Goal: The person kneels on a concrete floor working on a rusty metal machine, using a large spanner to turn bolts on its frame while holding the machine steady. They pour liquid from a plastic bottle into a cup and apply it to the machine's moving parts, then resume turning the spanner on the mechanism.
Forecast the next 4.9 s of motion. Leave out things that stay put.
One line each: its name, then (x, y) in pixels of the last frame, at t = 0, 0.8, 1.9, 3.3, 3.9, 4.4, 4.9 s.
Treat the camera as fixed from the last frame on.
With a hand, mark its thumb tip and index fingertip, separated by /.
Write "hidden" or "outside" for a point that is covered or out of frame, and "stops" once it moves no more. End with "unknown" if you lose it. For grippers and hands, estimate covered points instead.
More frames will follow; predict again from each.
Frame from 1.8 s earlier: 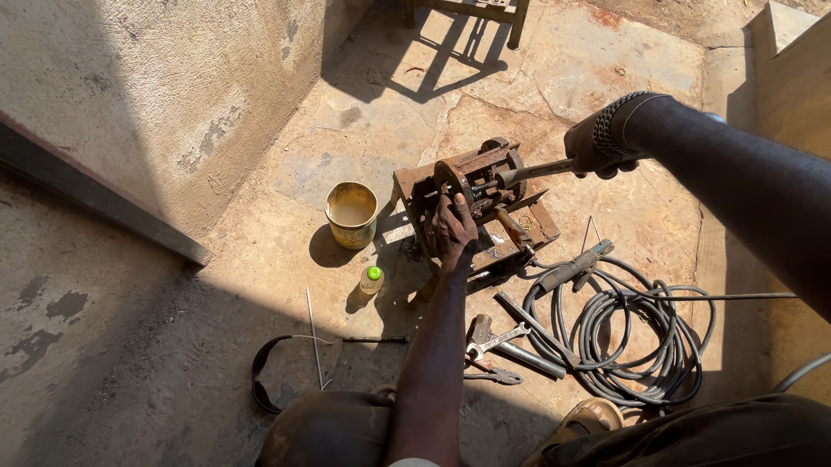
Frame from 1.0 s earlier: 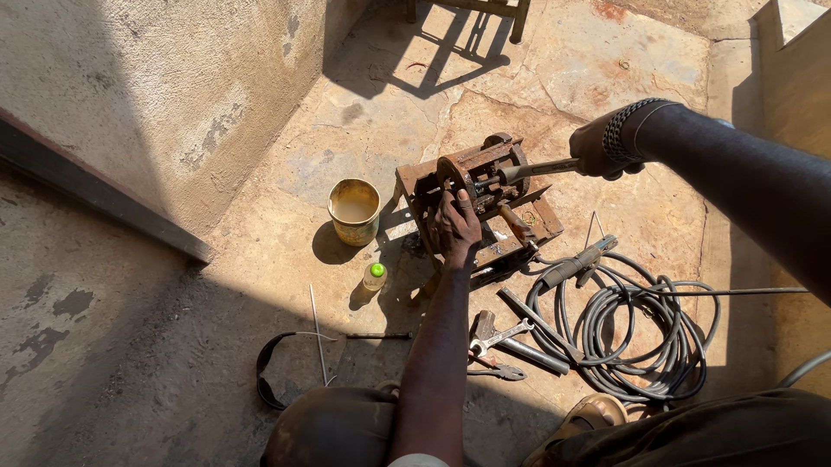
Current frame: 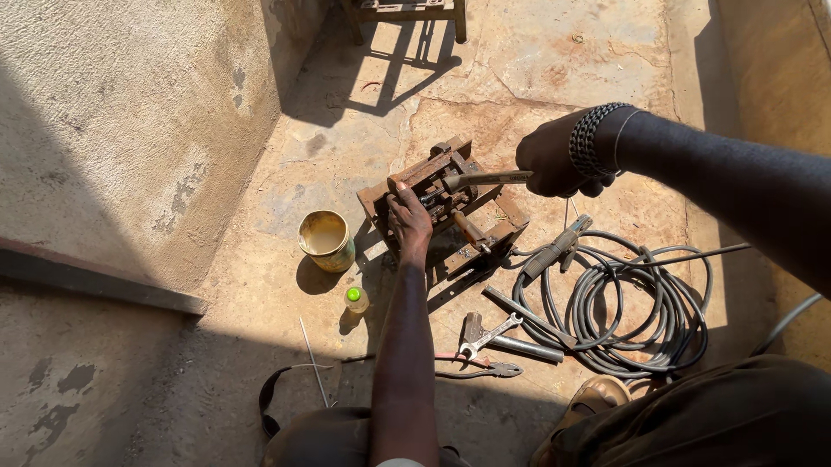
large silver ring spanner: (530, 176) (529, 253) (514, 259) (435, 101) (440, 103) (442, 99) (446, 97)
left hand: (400, 183)/(387, 196) (395, 187)/(381, 200) (404, 198)/(384, 202) stops
right hand: (544, 180)/(566, 187) (548, 282)/(550, 266) (527, 292)/(512, 268) outside/(412, 41) outside/(427, 51) outside/(426, 42) outside/(427, 45)

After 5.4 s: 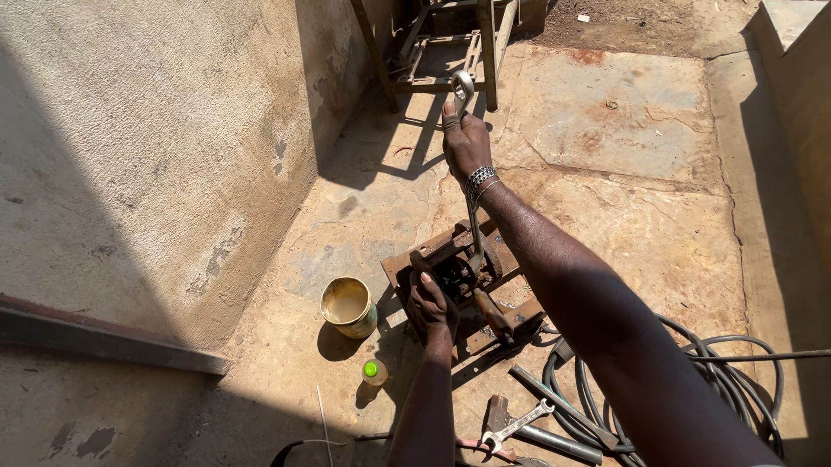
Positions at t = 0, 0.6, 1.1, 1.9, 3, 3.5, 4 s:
large silver ring spanner: (467, 184) (496, 197) (546, 285) (540, 321) (478, 181) (470, 181) (467, 182)
left hand: (423, 269)/(423, 275) (427, 269)/(412, 267) (424, 273)/(409, 272) (422, 273)/(406, 271) (427, 267)/(429, 264) (434, 270)/(421, 257) (433, 272)/(416, 254)
right hand: (445, 94)/(450, 136) (504, 135)/(502, 165) (587, 303)/(584, 313) (567, 360)/(575, 358) (492, 125)/(478, 159) (471, 134)/(469, 167) (472, 139)/(471, 171)

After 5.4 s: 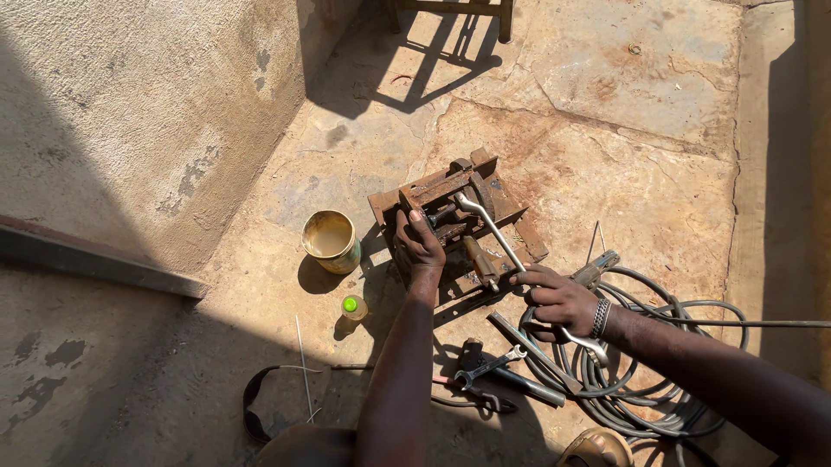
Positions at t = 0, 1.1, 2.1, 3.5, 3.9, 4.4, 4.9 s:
large silver ring spanner: (522, 270) (526, 282) (490, 116) (510, 285) (531, 288) (483, 114) (469, 109)
right hand: (530, 320)/(548, 314) (508, 324)/(532, 307) (478, 69)/(495, 107) (527, 322)/(518, 319) (513, 320)/(533, 312) (460, 83)/(485, 119) (440, 63)/(464, 93)

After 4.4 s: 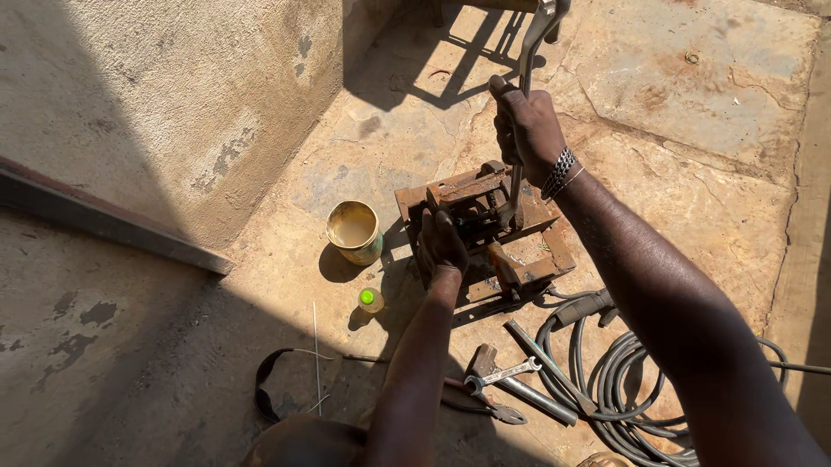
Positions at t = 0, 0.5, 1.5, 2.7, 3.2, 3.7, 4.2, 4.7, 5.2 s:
large silver ring spanner: (522, 117) (508, 110) (507, 118) (480, 121) (516, 122) (522, 123) (562, 284) (560, 279) (515, 123)
left hand: (442, 210)/(430, 208) (450, 209)/(439, 202) (447, 203)/(434, 190) (451, 211)/(442, 195) (448, 212)/(449, 200) (445, 209)/(445, 200) (443, 211)/(424, 203) (442, 214)/(424, 207) (438, 210)/(423, 200)
right hand: (501, 83)/(523, 122) (482, 61)/(505, 93) (487, 70)/(515, 109) (453, 74)/(470, 112) (505, 60)/(518, 101) (523, 75)/(527, 119) (554, 310)/(565, 309) (543, 291)/(553, 291) (499, 78)/(506, 123)

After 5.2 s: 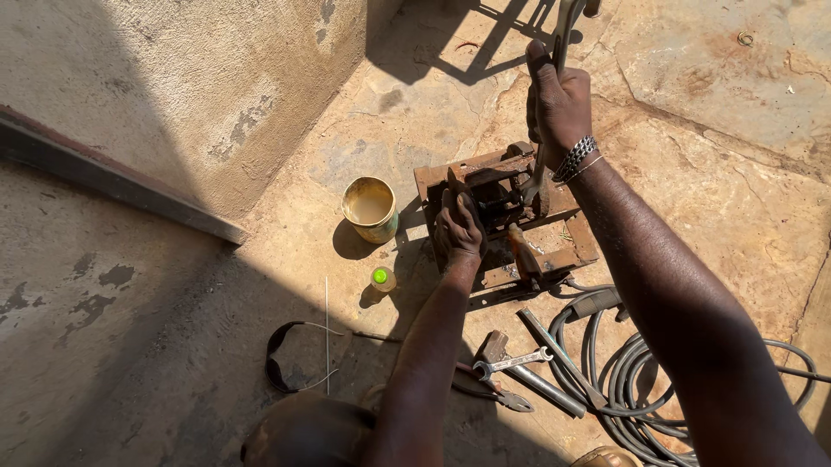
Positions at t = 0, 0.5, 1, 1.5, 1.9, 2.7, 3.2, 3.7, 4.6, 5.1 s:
large silver ring spanner: (551, 101) (542, 98) (554, 102) (543, 111) (528, 107) (565, 277) (553, 278) (560, 280) (540, 93) (536, 95)
left hand: (460, 191)/(444, 179) (472, 192)/(471, 184) (465, 197)/(465, 179) (465, 192)/(456, 191) (465, 193)/(453, 188) (462, 197)/(445, 187) (457, 196)/(436, 190) (457, 198)/(459, 204) (464, 189)/(447, 179) (466, 191)/(452, 175)
right hand: (538, 51)/(540, 100) (522, 39)/(525, 87) (547, 53)/(545, 99) (528, 59)/(528, 111) (502, 48)/(511, 101) (542, 304)/(566, 300) (548, 302)/(542, 293) (538, 298)/(560, 295) (532, 44)/(535, 90) (523, 46)/(525, 88)

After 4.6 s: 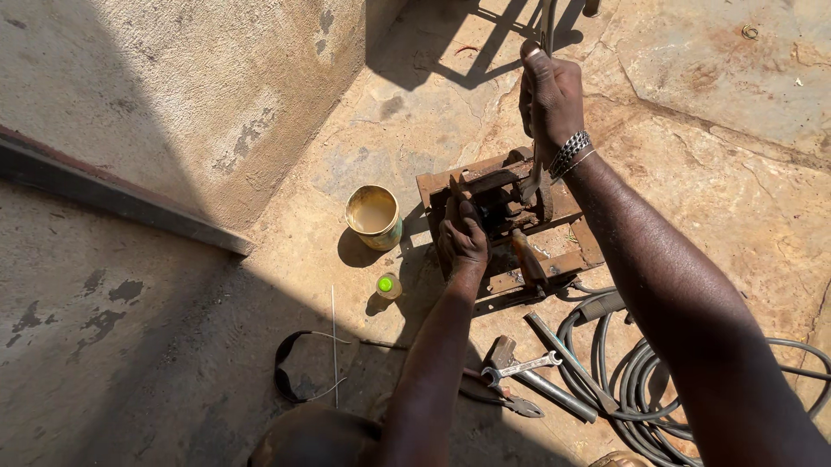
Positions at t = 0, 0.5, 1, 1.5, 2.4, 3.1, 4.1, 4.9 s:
large silver ring spanner: (541, 97) (537, 99) (543, 112) (528, 103) (574, 289) (546, 274) (568, 268) (617, 137)
left hand: (467, 195)/(451, 185) (470, 197)/(455, 180) (467, 193)/(470, 191) (466, 194)/(467, 189) (465, 201)/(471, 202) (463, 199)/(467, 200) (468, 197)/(461, 191) (468, 198)/(463, 193)
right hand: (532, 49)/(536, 94) (522, 50)/(526, 92) (524, 92)/(536, 130) (507, 72)/(518, 119) (558, 322)/(577, 312) (555, 306)/(548, 298) (577, 298)/(557, 293) (598, 121)/(600, 152)

